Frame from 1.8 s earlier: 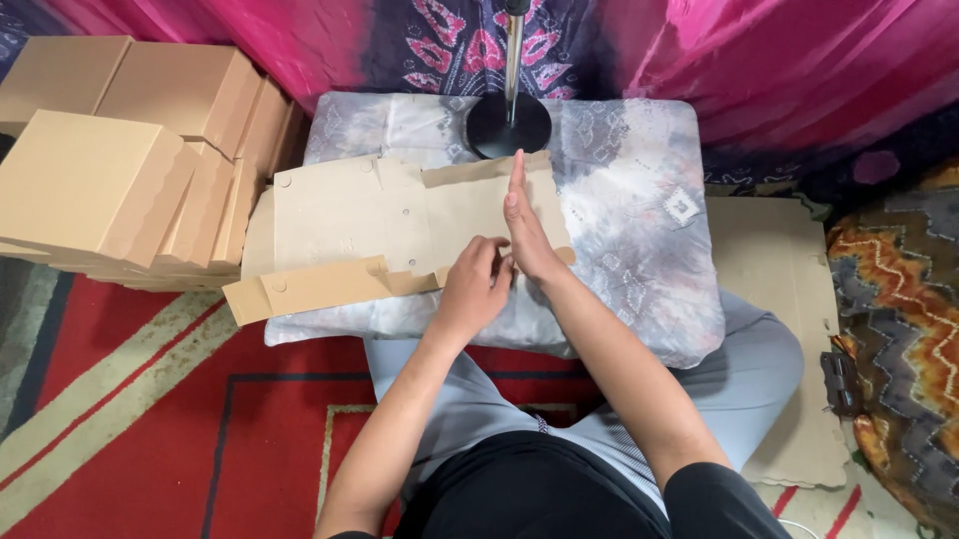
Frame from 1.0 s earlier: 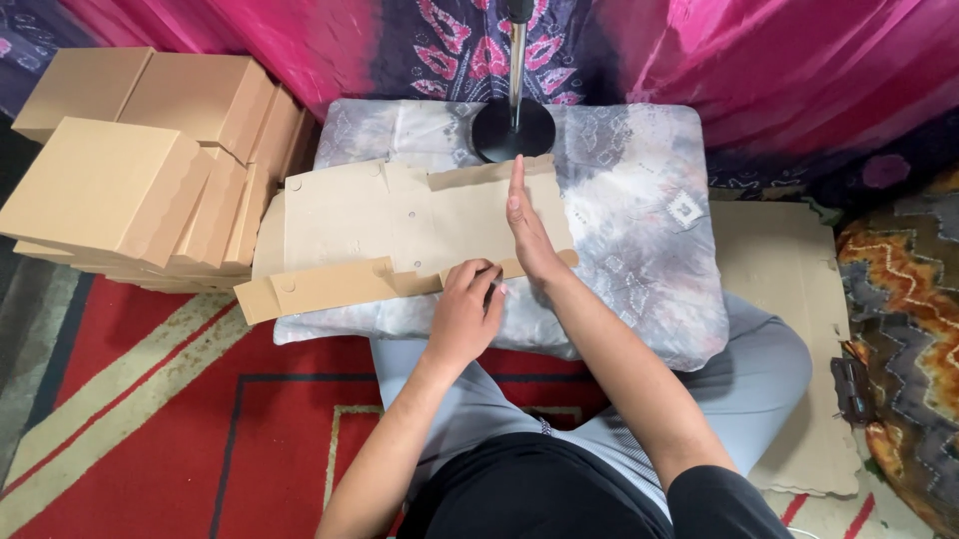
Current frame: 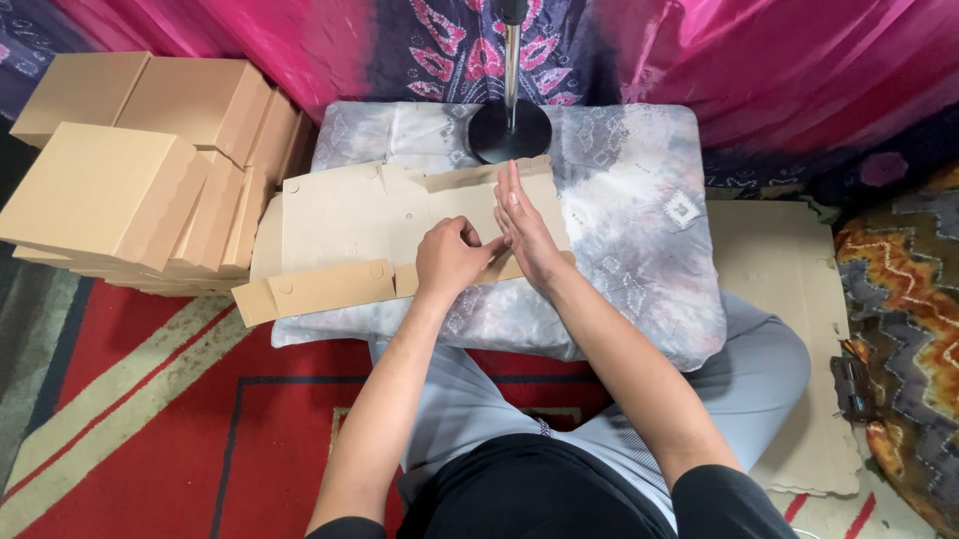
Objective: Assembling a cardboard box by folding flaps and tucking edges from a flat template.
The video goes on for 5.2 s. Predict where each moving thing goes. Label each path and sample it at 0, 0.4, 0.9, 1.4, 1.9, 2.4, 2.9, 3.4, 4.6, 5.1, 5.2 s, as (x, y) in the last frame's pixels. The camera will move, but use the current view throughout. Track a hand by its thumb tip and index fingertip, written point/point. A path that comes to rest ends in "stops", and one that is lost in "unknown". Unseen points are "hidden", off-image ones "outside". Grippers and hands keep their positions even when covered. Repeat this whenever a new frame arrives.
left hand: (507, 244)/(478, 251) (506, 244)/(474, 249) (488, 249)/(480, 246) (495, 236)/(474, 246) (476, 229)/(469, 245) (475, 232)/(469, 245) (481, 230)/(470, 246) (477, 234)/(470, 248) (485, 231)/(477, 246) (497, 231)/(485, 247) (499, 231)/(485, 248)
right hand: (507, 190)/(512, 160) (504, 189)/(507, 161) (503, 190)/(504, 162) (500, 199)/(508, 168) (490, 194)/(502, 164) (490, 193)/(500, 163) (482, 225)/(499, 178) (518, 312)/(514, 252) (528, 259)/(508, 215) (536, 241)/(524, 215) (536, 244)/(528, 224)

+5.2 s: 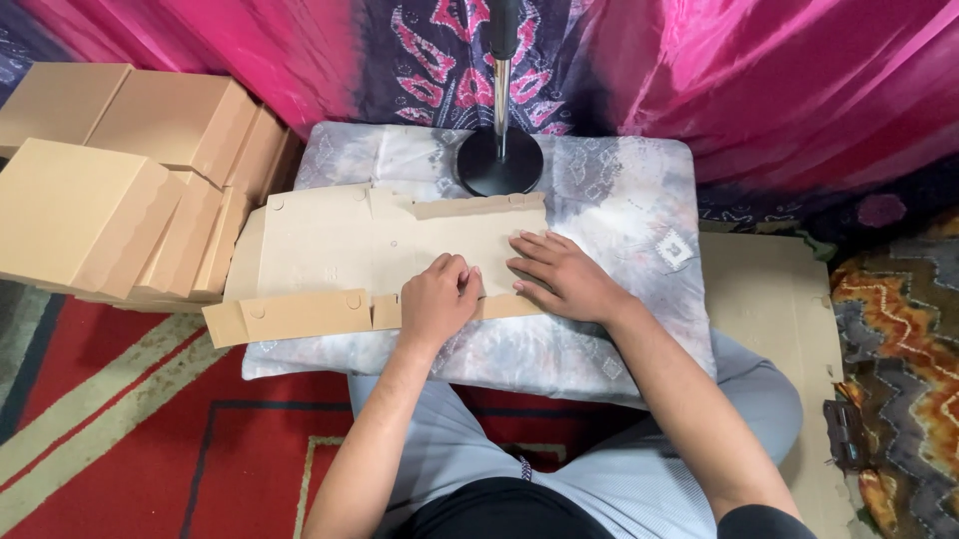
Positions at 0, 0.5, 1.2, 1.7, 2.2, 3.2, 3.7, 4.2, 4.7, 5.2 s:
flat cardboard box template: (388, 262) (385, 262) (382, 263) (382, 263) (394, 264) (444, 259) (475, 253) stops
right hand: (514, 288)/(507, 265) (513, 302)/(529, 294) (509, 311)/(537, 298) (514, 299)/(544, 303) (533, 284)/(548, 271) (589, 246)/(604, 237) (628, 234)/(646, 227) (603, 237)/(607, 237) (607, 227)/(622, 218) (524, 295)/(515, 250)

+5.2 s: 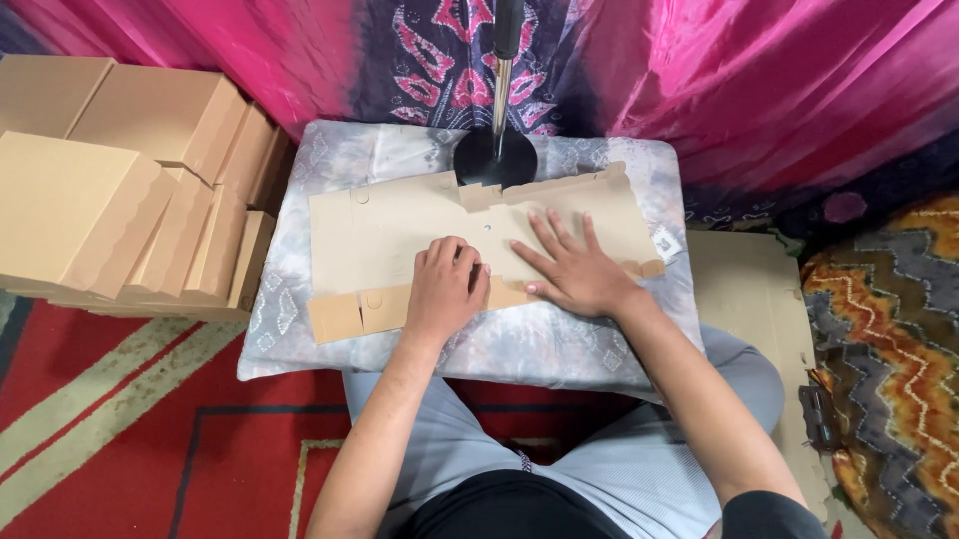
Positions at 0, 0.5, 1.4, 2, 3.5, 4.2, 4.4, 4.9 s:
left hand: (484, 267)/(475, 270) (491, 266)/(480, 239) (450, 283)/(447, 247) (413, 292)/(410, 254) (461, 285)/(443, 240) (468, 287)/(473, 250) (446, 294)/(459, 258) (397, 305)/(414, 268)

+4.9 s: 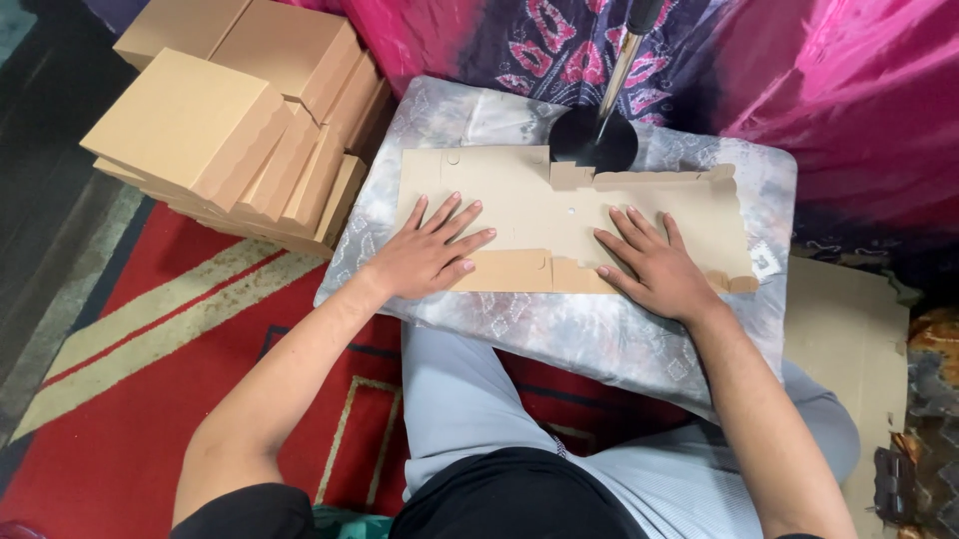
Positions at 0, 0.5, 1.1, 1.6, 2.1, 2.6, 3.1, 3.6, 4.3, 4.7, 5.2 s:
left hand: (474, 267)/(496, 235) (513, 272)/(527, 231) (584, 282)/(585, 225) (602, 286)/(595, 225) (542, 285)/(557, 243) (516, 287)/(537, 249) (463, 284)/(482, 249) (480, 284)/(494, 241) (556, 290)/(554, 222) (556, 292)/(556, 221) (587, 294)/(568, 214)

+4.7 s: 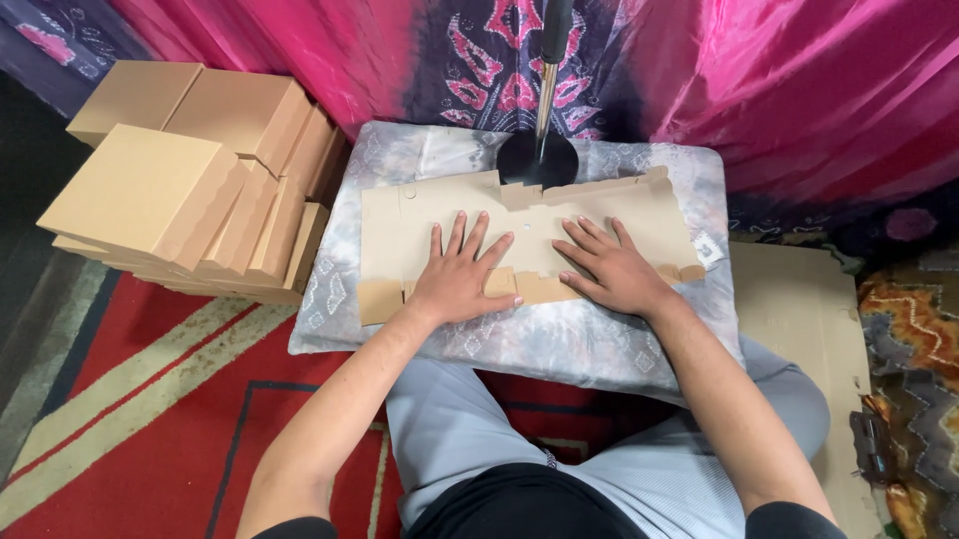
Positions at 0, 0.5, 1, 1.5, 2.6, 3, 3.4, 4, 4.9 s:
flat cardboard box template: (524, 244) (525, 242) (524, 243) (524, 244) (519, 246) (510, 248) (495, 251) (497, 255) (493, 246)
left hand: (520, 302)/(511, 236) (548, 300)/(521, 228) (574, 295)/(534, 222) (576, 292)/(534, 222) (567, 286)/(534, 224) (552, 293)/(526, 229) (533, 299)/(511, 234) (495, 297)/(499, 252) (420, 294)/(424, 249)
right hand: (559, 277)/(551, 245) (560, 277)/(553, 244) (561, 276)/(554, 244) (561, 276)/(553, 244) (562, 278)/(551, 247) (550, 286)/(541, 251) (531, 291)/(526, 255) (551, 296)/(537, 262) (591, 307)/(572, 265)

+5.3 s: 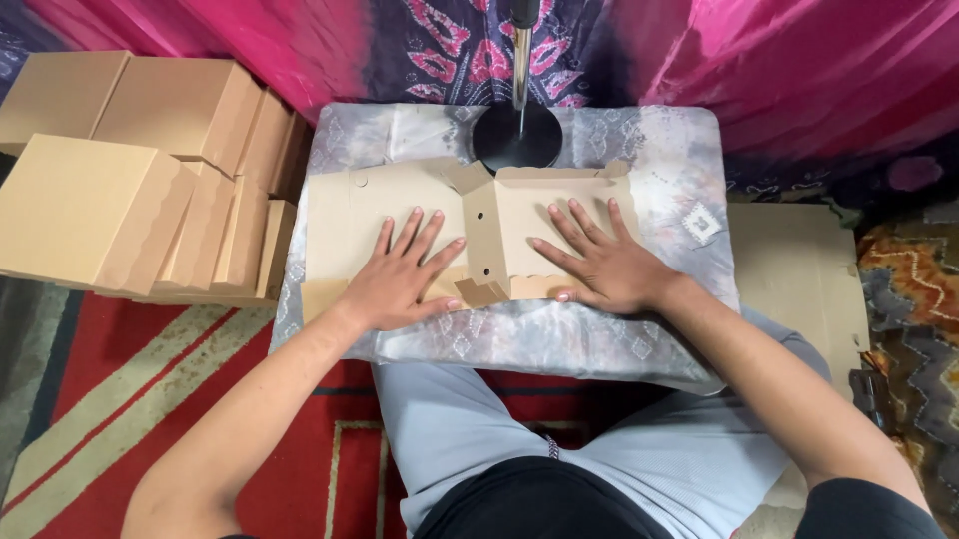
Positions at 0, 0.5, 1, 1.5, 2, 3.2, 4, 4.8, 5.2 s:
flat cardboard box template: (477, 237) (473, 233) (485, 235) (511, 241) (572, 253) (503, 264) (493, 259) stops
left hand: (460, 306)/(460, 241) (487, 311)/(475, 226) (487, 312)/(478, 232) (515, 314)/(507, 237) (568, 323)/(565, 245) (460, 318)/(441, 285) (447, 322)/(424, 287) (435, 323)/(418, 290) (434, 324)/(417, 291)
right hand: (554, 299)/(532, 244) (548, 305)/(525, 242) (596, 269)/(558, 253) (683, 249)/(658, 246) (757, 246)/(700, 260) (585, 333)/(545, 313) (589, 316)/(568, 289) (581, 319)/(572, 280) (582, 315)/(574, 273)

